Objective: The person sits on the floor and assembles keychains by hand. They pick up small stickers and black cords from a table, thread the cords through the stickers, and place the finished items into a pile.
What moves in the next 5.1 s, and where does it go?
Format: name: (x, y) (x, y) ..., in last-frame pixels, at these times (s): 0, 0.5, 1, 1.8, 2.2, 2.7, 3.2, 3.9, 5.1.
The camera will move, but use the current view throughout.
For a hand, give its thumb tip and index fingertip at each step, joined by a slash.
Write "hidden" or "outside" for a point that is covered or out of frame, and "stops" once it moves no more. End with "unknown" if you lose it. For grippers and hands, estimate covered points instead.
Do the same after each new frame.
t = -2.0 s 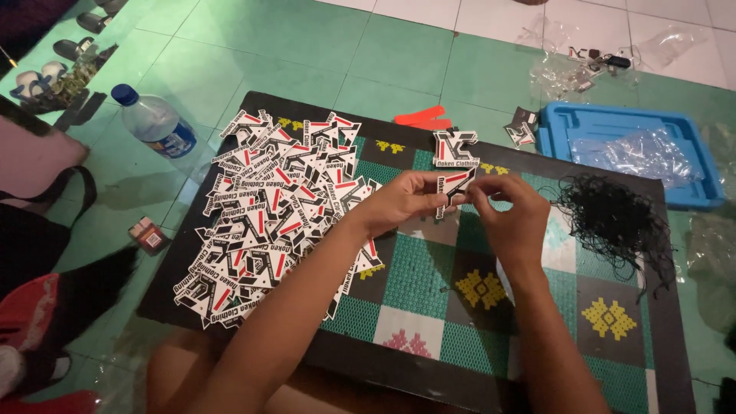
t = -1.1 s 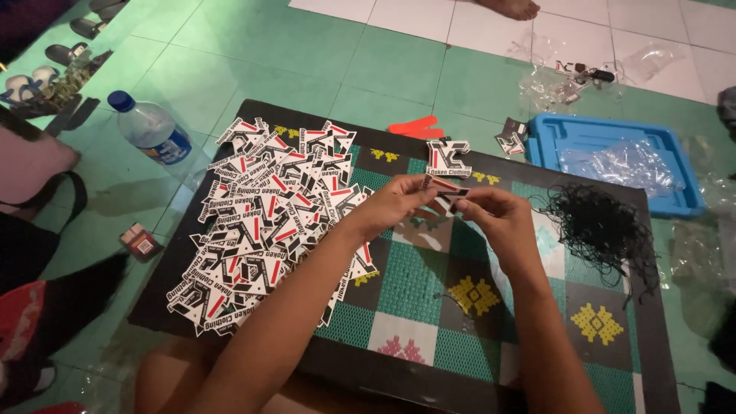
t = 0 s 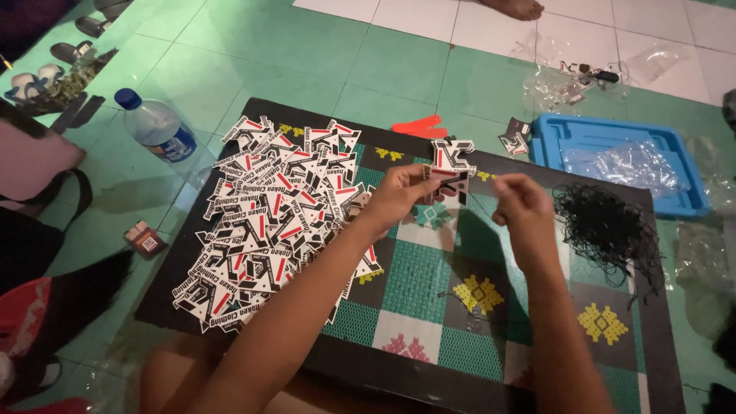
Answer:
white, black and red logo sticker: (446, 186) (448, 185) (453, 163) (451, 159) stops
white, black and red logo sticker: hidden hidden hidden hidden hidden hidden hidden (375, 201) (441, 204)
thin black cord: (480, 202) (468, 186) hidden hidden hidden hidden hidden hidden hidden
thin black cord: hidden hidden hidden (456, 296) (456, 296) (456, 296) (471, 305) (493, 318) (457, 196)
left hand: (438, 184)/(443, 180) (438, 203)/(443, 187) (428, 185)/(433, 167) (431, 189)/(442, 173) (435, 203)/(442, 177) (445, 203)/(445, 167) (431, 168)/(436, 160) (374, 216)/(361, 189) (430, 197)/(453, 165)
right hand: (498, 186)/(496, 185) (463, 191)/(470, 177) (465, 151)/(455, 142) (461, 149)/(457, 144) (462, 147)/(456, 138) (464, 152)/(458, 137) (465, 262)/(459, 255) (443, 301)/(449, 290) (449, 205)/(454, 187)

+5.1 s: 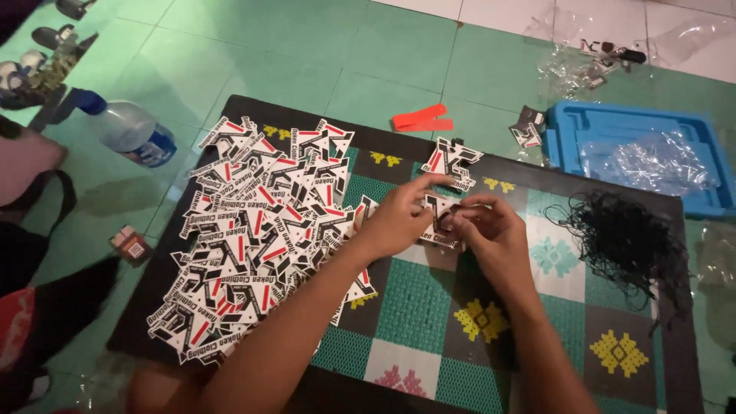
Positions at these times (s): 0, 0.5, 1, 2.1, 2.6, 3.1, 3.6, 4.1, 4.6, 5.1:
white, black and red logo sticker: (439, 221) (432, 203) (441, 229) (435, 210) (447, 214) (461, 213) (460, 215) (449, 223) (450, 225) (444, 221)
thin black cord: (458, 212) (480, 207) (458, 211) (476, 201) hidden hidden hidden hidden hidden (480, 206)
left hand: (427, 213)/(454, 177) (418, 195)/(436, 176) (453, 215)/(460, 207) (426, 207)/(447, 186) (438, 219)/(452, 191) (449, 225)/(467, 201) (451, 226)/(471, 203) (456, 221)/(469, 199) (454, 220)/(463, 194) (442, 208)/(453, 189)
right hand: (449, 223)/(455, 201) (478, 210)/(479, 208) (461, 220)/(456, 211) (523, 210)/(518, 199) (460, 212)/(446, 220) (461, 206)/(446, 225) (460, 206)/(449, 220) (458, 215)/(459, 194) (462, 214)/(469, 201) (514, 197)/(519, 186)

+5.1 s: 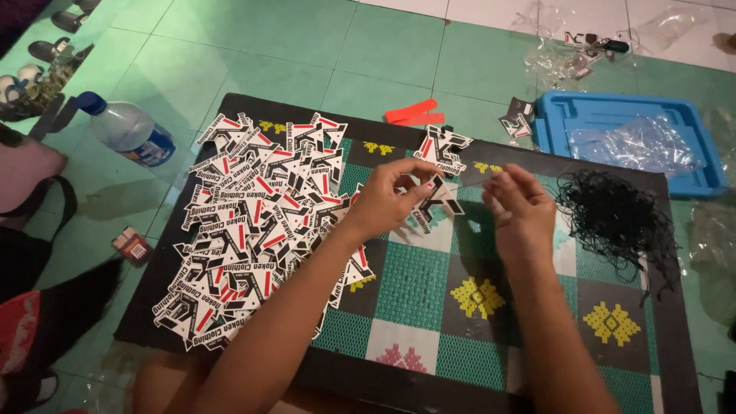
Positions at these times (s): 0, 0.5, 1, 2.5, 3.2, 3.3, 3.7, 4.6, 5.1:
white, black and red logo sticker: (435, 201) (433, 204) (427, 214) (428, 217) (440, 156) stops
thin black cord: (469, 187) (481, 182) (475, 185) (443, 196) hidden hidden hidden hidden hidden
left hand: (432, 189)/(443, 170) (423, 198)/(443, 175) (437, 199)/(440, 190) (439, 200)/(444, 191) (423, 191)/(427, 166) (423, 195)/(429, 168) (422, 195)/(429, 169) (424, 201)/(428, 163) (425, 200)/(427, 162)
right hand: (502, 177)/(507, 168) (534, 176)/(538, 166) (514, 181)/(511, 168) (440, 196)/(447, 182) (453, 143)/(450, 115) (451, 142)/(450, 113) (444, 142)/(447, 117) (457, 132)/(445, 119) (544, 95)/(548, 68)

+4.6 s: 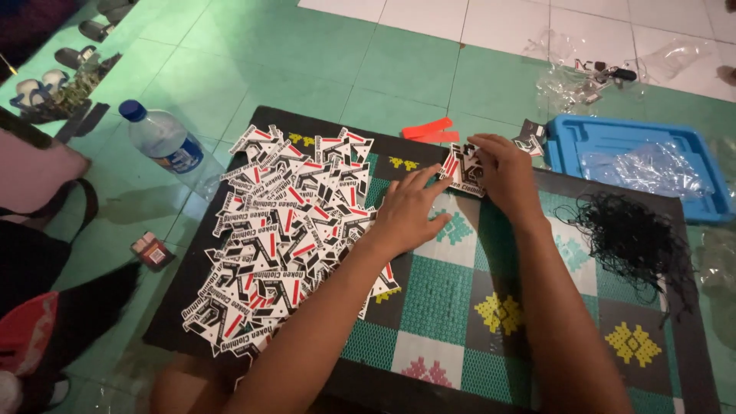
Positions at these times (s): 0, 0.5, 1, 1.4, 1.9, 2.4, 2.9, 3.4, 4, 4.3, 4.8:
white, black and red logo sticker: hidden hidden hidden hidden (380, 274) (380, 274) (394, 274) (410, 256) (419, 244) (407, 225) (405, 220)
tangled bundle of black cords: (630, 238) (630, 238) (630, 238) (630, 238) (627, 240) (633, 239) (631, 238) (632, 237) (635, 235) (649, 252) (662, 261)
left hand: (448, 215)/(453, 179) (449, 214)/(451, 178) (450, 214)/(447, 174) (434, 175)/(436, 160) (401, 242)/(386, 200) (407, 236)/(389, 206) (402, 251)/(402, 212) (404, 222)/(400, 222) (417, 249)/(421, 199) (409, 232)/(415, 191) (460, 216)/(453, 191)
right hand: (481, 150)/(469, 138) (570, 119)/(575, 94) unknown

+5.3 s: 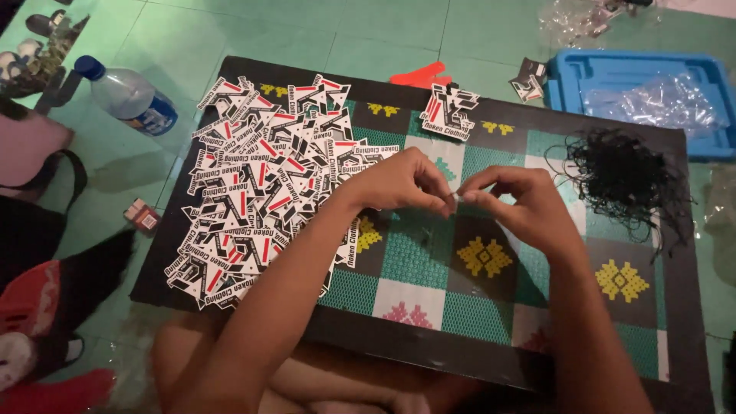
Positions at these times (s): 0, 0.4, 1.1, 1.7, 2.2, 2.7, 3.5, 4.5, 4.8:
thin black cord: (443, 212) (477, 206) (434, 222) (446, 234) stops
thin black cord: hidden hidden hidden hidden hidden (472, 203) (475, 231) (461, 222) (461, 222)
left hand: (452, 219)/(460, 209) (451, 226)/(470, 213) (441, 146)/(443, 144) (450, 209)/(463, 188) (452, 219)/(467, 186) (452, 225)/(468, 179) (452, 228)/(459, 183) (452, 227)/(471, 186) (452, 227)/(471, 192)
right hand: (467, 195)/(465, 193) (513, 192)/(507, 197) (467, 211)/(461, 209) (560, 184)/(556, 178) (540, 196)/(538, 191) (494, 203)/(489, 200) (521, 210)/(514, 194) (549, 203)/(544, 197) (537, 207)/(537, 206)

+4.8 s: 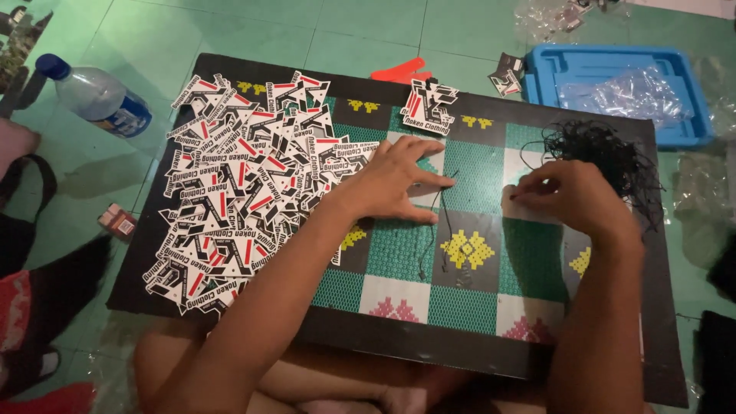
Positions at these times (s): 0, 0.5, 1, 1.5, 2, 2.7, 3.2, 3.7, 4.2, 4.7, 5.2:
thin black cord: hidden hidden hidden (486, 225) (480, 218) (471, 208) (472, 204) (471, 203) (472, 205) (468, 214) (468, 214)
left hand: (436, 221)/(453, 185) (434, 213)/(451, 157) (438, 203)/(448, 158) (436, 202)/(442, 160) (437, 201)/(442, 161) (439, 201)/(443, 161) (439, 203)/(442, 162) (440, 202)/(444, 161) (440, 201)/(443, 162) (440, 201)/(442, 161) (438, 199)/(449, 155)
right hand: (518, 198)/(517, 197) (487, 223)/(474, 220) (478, 231)/(473, 222) (494, 274)/(482, 263) (499, 193)/(484, 175) (469, 281)/(463, 274) (458, 267)/(464, 255) (471, 255)/(469, 245) (469, 250)/(466, 249) (478, 254)/(485, 246) (555, 156)/(550, 138)

